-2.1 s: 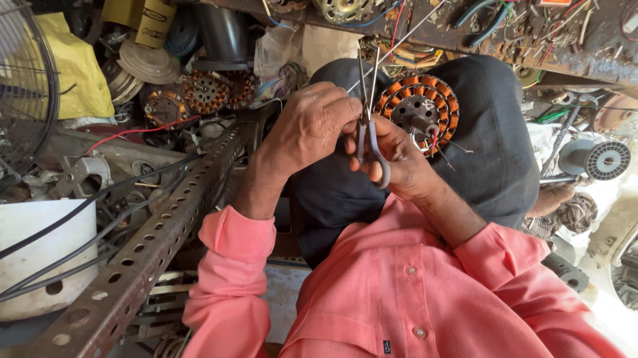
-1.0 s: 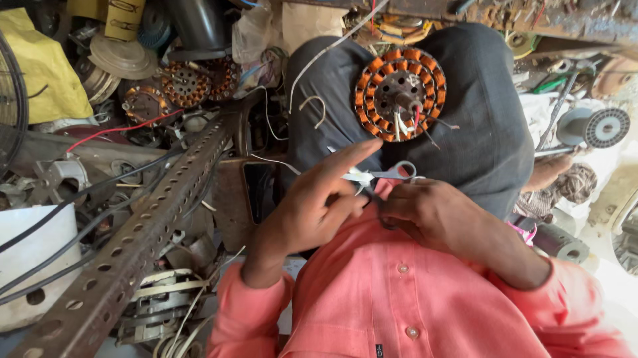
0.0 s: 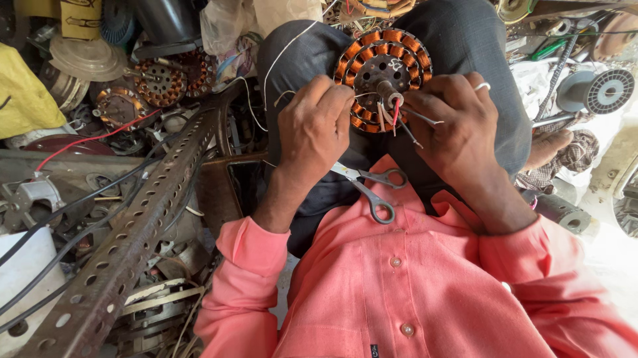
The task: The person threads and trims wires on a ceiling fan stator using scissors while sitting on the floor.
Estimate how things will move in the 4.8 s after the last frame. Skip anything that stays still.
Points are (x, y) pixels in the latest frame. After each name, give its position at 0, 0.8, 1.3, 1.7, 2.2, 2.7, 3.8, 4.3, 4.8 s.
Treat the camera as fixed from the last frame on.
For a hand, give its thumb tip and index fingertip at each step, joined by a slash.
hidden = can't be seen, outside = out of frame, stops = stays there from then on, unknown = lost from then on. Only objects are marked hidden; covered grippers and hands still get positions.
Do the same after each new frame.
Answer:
short white tying string: (363, 94) (367, 101) (357, 114) (365, 116) (379, 107) stops
left hand: (352, 97)/(351, 93) (352, 110)/(363, 94) (338, 121)/(336, 121) (347, 129)/(348, 128) (358, 120)/(366, 100) (358, 118)/(364, 100) (357, 111)/(362, 96) (355, 107)/(363, 91) (362, 97)/(362, 89)
right hand: (407, 110)/(408, 99) (407, 121)/(409, 94) (445, 121)/(434, 118) (405, 121)/(400, 106) (417, 120)/(402, 97) (422, 121)/(405, 108) (402, 127)/(400, 111) (398, 132)/(405, 119) (395, 120)/(397, 110)

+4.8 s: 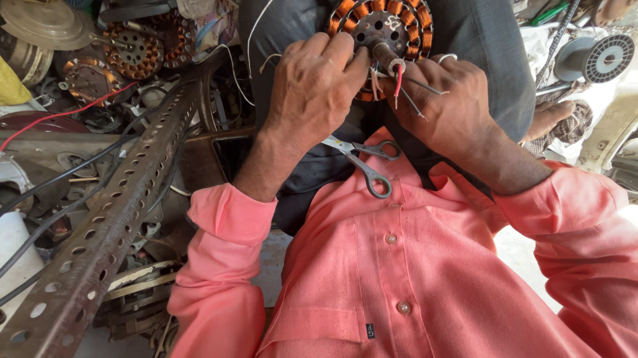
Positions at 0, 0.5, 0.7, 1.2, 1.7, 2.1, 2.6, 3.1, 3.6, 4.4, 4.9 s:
short white tying string: (375, 74) (373, 72) (373, 78) (366, 86) (390, 126) (405, 113) (381, 83) (393, 79) (363, 78) (383, 72) (374, 72)
left hand: (356, 62)/(357, 53) (352, 84)/(357, 68) (356, 97)/(356, 91) (357, 93)/(344, 92) (382, 105)/(389, 91) (375, 94)/(371, 92) (367, 88)/(380, 73) (383, 90)/(383, 80) (333, 79)/(331, 79) (372, 81)/(361, 82) (359, 77)/(346, 82)
right hand: (393, 89)/(396, 78) (393, 83)/(400, 83) (395, 93)/(400, 84) (418, 100)/(425, 91) (381, 117)/(381, 102) (390, 109)/(383, 94) (389, 109)/(379, 95) (381, 117)/(378, 99) (436, 78)/(421, 69) (411, 83)/(413, 68) (411, 86)/(409, 71)

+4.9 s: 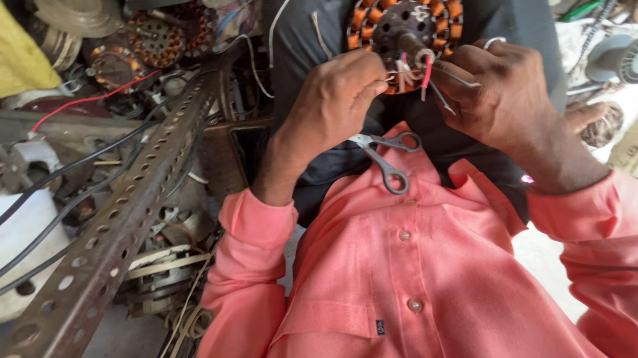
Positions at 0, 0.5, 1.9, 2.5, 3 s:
short white tying string: (399, 73) (419, 65) (468, 49) (426, 71) (415, 77)
left hand: (384, 77)/(370, 81) (363, 91)/(357, 86) (396, 65)/(388, 36) (412, 59)/(398, 32) (385, 60)/(382, 49)
right hand: (435, 89)/(435, 74) (482, 59)/(473, 54) (431, 100)/(440, 90) (423, 81)/(426, 71) (419, 79)/(426, 72)

